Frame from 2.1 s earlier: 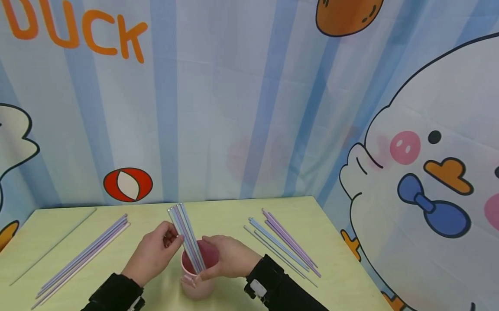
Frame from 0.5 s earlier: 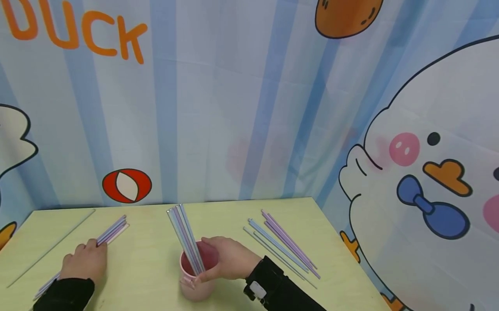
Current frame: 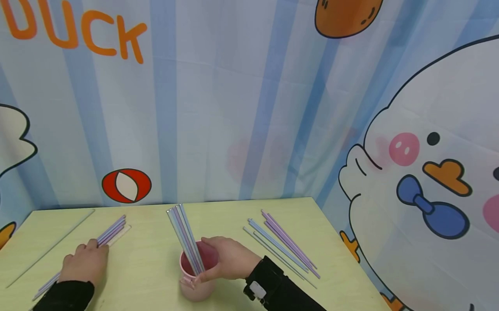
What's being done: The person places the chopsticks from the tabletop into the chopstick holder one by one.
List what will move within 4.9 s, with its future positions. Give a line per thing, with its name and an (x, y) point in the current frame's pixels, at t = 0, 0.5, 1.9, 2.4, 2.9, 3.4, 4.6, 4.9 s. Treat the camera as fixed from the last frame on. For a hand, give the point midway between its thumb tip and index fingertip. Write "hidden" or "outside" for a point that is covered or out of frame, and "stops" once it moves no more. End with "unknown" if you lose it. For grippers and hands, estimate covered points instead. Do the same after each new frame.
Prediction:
pale pink chopstick: (87, 265) (100, 275) (123, 248) (131, 216) (151, 211) (167, 228) (182, 245) (181, 245)
left hand: (114, 246) (127, 255) (133, 217) (135, 195) (150, 192) (166, 205) (184, 232) (185, 233)

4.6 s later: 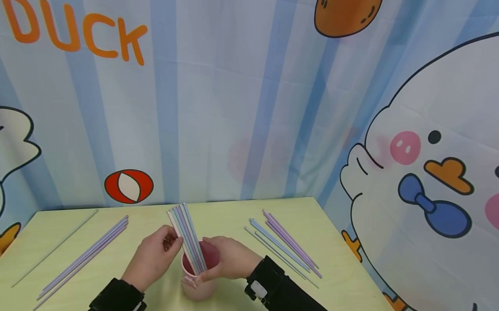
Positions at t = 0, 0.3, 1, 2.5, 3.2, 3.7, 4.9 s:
purple chopstick: (81, 265) (81, 265) (81, 265) (90, 268) (115, 277) (126, 282) (135, 239)
left hand: (186, 232) (186, 233) (155, 237) (118, 249) (138, 261) (147, 262) (142, 220)

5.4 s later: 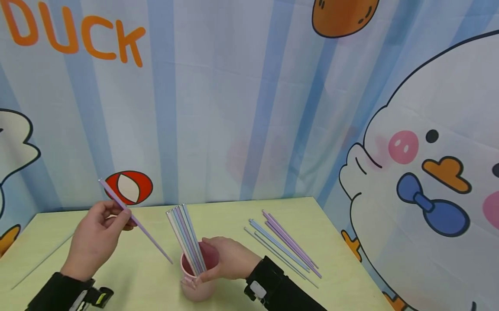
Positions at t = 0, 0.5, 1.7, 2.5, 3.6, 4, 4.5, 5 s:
purple chopstick: (136, 221) (150, 221) (179, 243) stops
purple chopstick: (82, 262) (82, 262) (82, 262) (82, 262) (84, 262) (84, 262) (98, 271) (107, 277)
left hand: (137, 204) (152, 205) (184, 231) (174, 240) (115, 246) (112, 246) (120, 252) (132, 253)

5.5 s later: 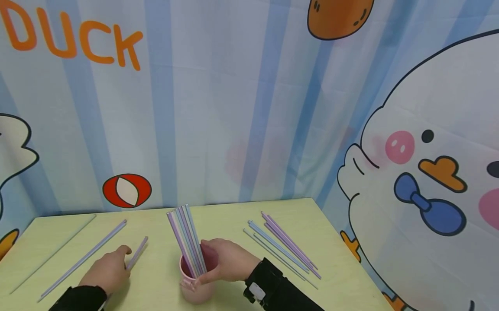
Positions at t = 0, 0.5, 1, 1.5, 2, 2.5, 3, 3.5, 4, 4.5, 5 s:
purple chopstick: (119, 278) (127, 257) (128, 231) (138, 218) (157, 227) (171, 239) (179, 244) stops
left hand: (138, 254) (138, 235) (136, 213) (141, 204) (159, 211) (174, 224) (184, 235) (187, 239) (174, 240) (135, 241) (113, 242)

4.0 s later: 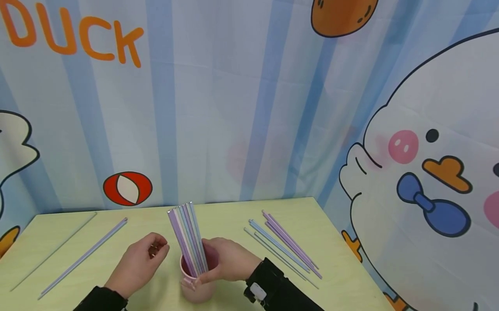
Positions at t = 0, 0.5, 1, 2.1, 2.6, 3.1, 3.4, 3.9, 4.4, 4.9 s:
blue chopstick: (83, 260) (83, 260) (82, 260) (84, 261) (99, 270) (116, 274) (129, 267) (133, 245) (137, 219) (151, 220)
left hand: (174, 239) (135, 239) (114, 240) (111, 246) (120, 246) (138, 247) (144, 243) (141, 223) (143, 205) (156, 205)

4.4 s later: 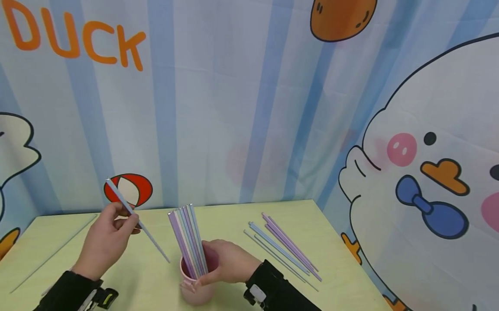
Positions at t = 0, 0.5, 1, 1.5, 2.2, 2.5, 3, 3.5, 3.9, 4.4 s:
blue chopstick: (138, 220) (152, 221) (165, 232) (175, 243) (180, 246) stops
left hand: (144, 207) (156, 207) (169, 216) (179, 230) (185, 239) (186, 241) (180, 245) (141, 240) (116, 242) (110, 242)

